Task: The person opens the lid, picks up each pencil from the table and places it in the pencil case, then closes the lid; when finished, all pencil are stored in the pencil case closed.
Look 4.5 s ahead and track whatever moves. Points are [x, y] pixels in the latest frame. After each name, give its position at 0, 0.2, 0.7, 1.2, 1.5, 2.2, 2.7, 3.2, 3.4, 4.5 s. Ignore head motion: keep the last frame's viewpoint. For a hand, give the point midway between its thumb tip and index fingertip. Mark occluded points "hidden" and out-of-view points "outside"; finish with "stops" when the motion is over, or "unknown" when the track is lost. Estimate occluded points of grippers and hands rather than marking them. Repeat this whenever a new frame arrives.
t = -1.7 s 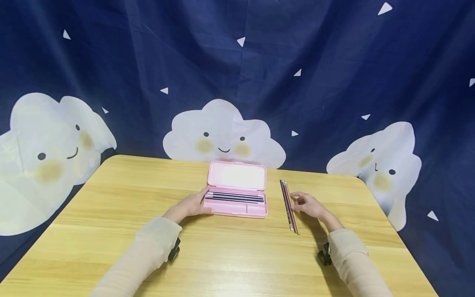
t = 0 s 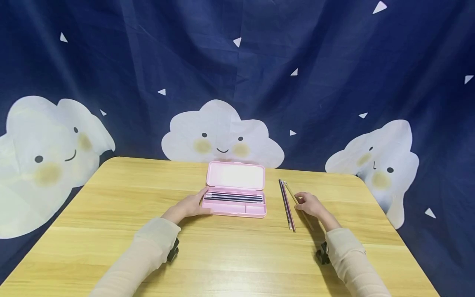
yellow pencil: [297, 203] [298, 203] [297, 197] [289, 191] [283, 189] [262, 188] [247, 192] [234, 195] stops
right hand: [295, 203] [295, 203] [296, 196] [287, 190] [279, 189] [260, 189] [243, 193] [234, 198] [232, 199] [235, 195]

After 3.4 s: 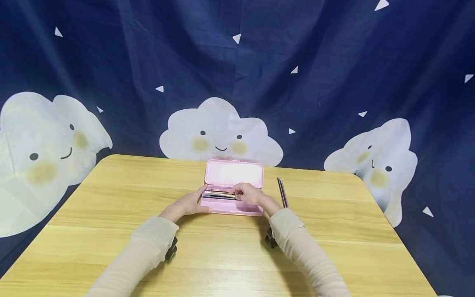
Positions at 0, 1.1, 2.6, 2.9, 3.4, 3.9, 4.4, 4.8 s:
right hand: [231, 197] [233, 194] [262, 194] [268, 195] [279, 194] [284, 196] [285, 199] [288, 200]

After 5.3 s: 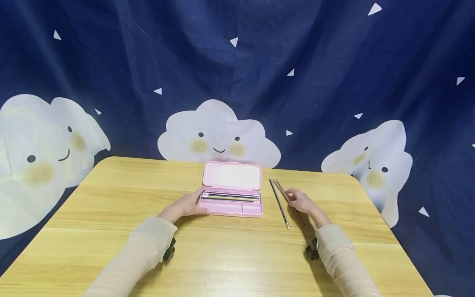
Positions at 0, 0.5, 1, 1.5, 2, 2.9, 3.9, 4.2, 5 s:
red patterned pencil: [289, 202] [285, 196] [276, 195] [263, 194] [248, 192] [231, 194] stops
right hand: [285, 198] [281, 195] [271, 192] [257, 193] [246, 193] [231, 195] [235, 193] [243, 192] [265, 193]

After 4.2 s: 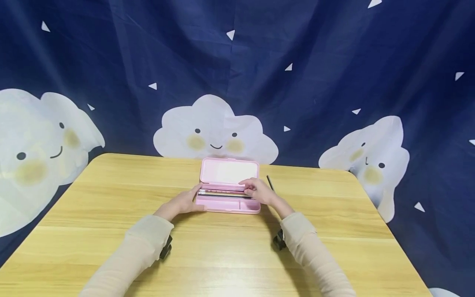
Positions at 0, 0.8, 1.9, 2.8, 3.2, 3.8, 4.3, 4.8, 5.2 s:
dark blue pencil: [273, 191] [273, 191] [277, 200] [277, 195] [280, 191] [270, 187] [256, 186] [243, 187] [232, 188]
right hand: [241, 189] [262, 190] [272, 197] [274, 194] [277, 188] [268, 186] [253, 186] [241, 188] [234, 191]

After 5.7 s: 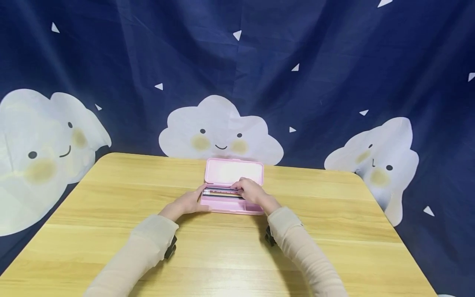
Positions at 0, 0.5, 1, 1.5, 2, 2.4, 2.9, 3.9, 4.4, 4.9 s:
right hand: [233, 191] [231, 190] [241, 186] [252, 185] [260, 181] [262, 177] [261, 176] [265, 173] [266, 177] [265, 183]

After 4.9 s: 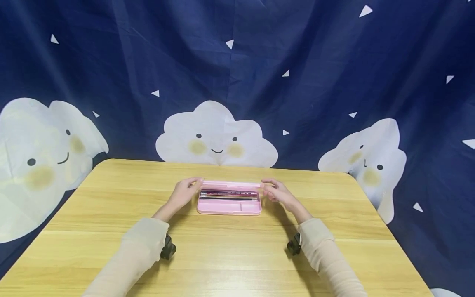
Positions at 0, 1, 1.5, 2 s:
left hand: [201, 180] [203, 195] stops
right hand: [261, 185] [256, 197] stops

